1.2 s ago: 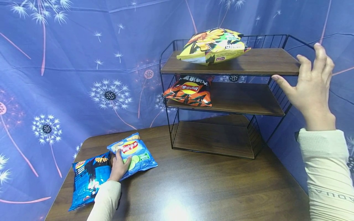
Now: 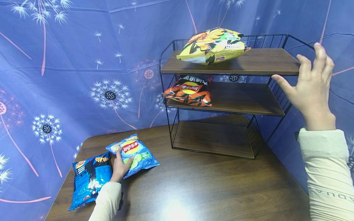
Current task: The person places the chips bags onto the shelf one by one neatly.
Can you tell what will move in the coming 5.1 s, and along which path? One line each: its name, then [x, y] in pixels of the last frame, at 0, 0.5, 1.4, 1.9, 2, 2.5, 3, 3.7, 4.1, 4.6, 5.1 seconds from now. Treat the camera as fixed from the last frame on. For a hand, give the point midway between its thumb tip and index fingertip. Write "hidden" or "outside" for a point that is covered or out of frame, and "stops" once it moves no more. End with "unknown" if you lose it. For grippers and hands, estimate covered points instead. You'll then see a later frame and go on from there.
light blue Lay's lime chips bag: [133, 156] [133, 156] [134, 154] [134, 153] [134, 153] [135, 151] [136, 150] [138, 144] [140, 139] [145, 137] [153, 138]
left hand: [128, 154] [130, 153] [131, 151] [132, 150] [132, 150] [135, 148] [136, 147] [138, 143] [139, 143] [145, 145] [151, 149]

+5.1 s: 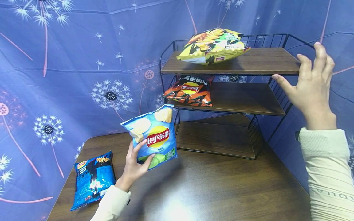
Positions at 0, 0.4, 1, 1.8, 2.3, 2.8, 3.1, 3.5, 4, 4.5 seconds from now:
light blue Lay's lime chips bag: [154, 138] [165, 139] [185, 139] [204, 129] [217, 122] [222, 117] [225, 116] [228, 114] [230, 110] [232, 108]
left hand: [152, 149] [162, 151] [180, 149] [199, 134] [213, 124] [220, 117] [225, 114] [229, 110] [230, 102] [232, 95]

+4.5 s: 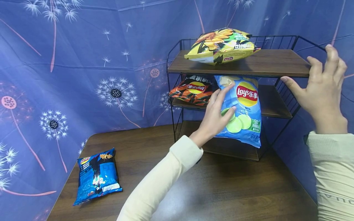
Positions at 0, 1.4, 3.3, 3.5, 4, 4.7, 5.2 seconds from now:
light blue Lay's lime chips bag: [240, 109] [244, 106] [245, 101] [245, 101] [245, 101] [247, 99] [248, 98]
left hand: [240, 95] [243, 93] [245, 97] [245, 98] [249, 109] [244, 105] [241, 107]

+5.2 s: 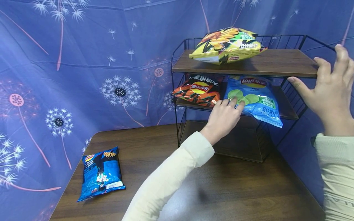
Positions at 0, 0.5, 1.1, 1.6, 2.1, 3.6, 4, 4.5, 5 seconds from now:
left hand: [246, 108] [247, 107] [246, 110] [245, 113] [230, 117] [131, 153] [117, 163] [114, 168] [115, 169]

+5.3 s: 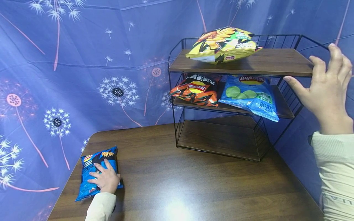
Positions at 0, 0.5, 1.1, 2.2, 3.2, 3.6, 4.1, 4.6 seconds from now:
blue and black wavy chips bag: [100, 173] [101, 172] [107, 167] [124, 156] [130, 153] [131, 152] [129, 151] [127, 150]
left hand: [113, 168] [114, 167] [116, 163] [126, 152] [129, 145] [127, 147] [124, 147] [120, 149]

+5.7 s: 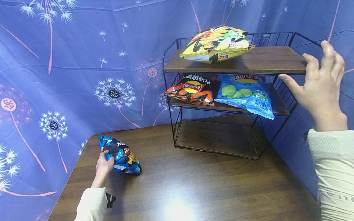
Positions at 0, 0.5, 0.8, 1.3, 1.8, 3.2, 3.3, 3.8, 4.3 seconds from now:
blue and black wavy chips bag: [120, 156] [118, 160] [118, 161] stops
left hand: [109, 156] [108, 157] [109, 159] [108, 162] [108, 161] [114, 162] stops

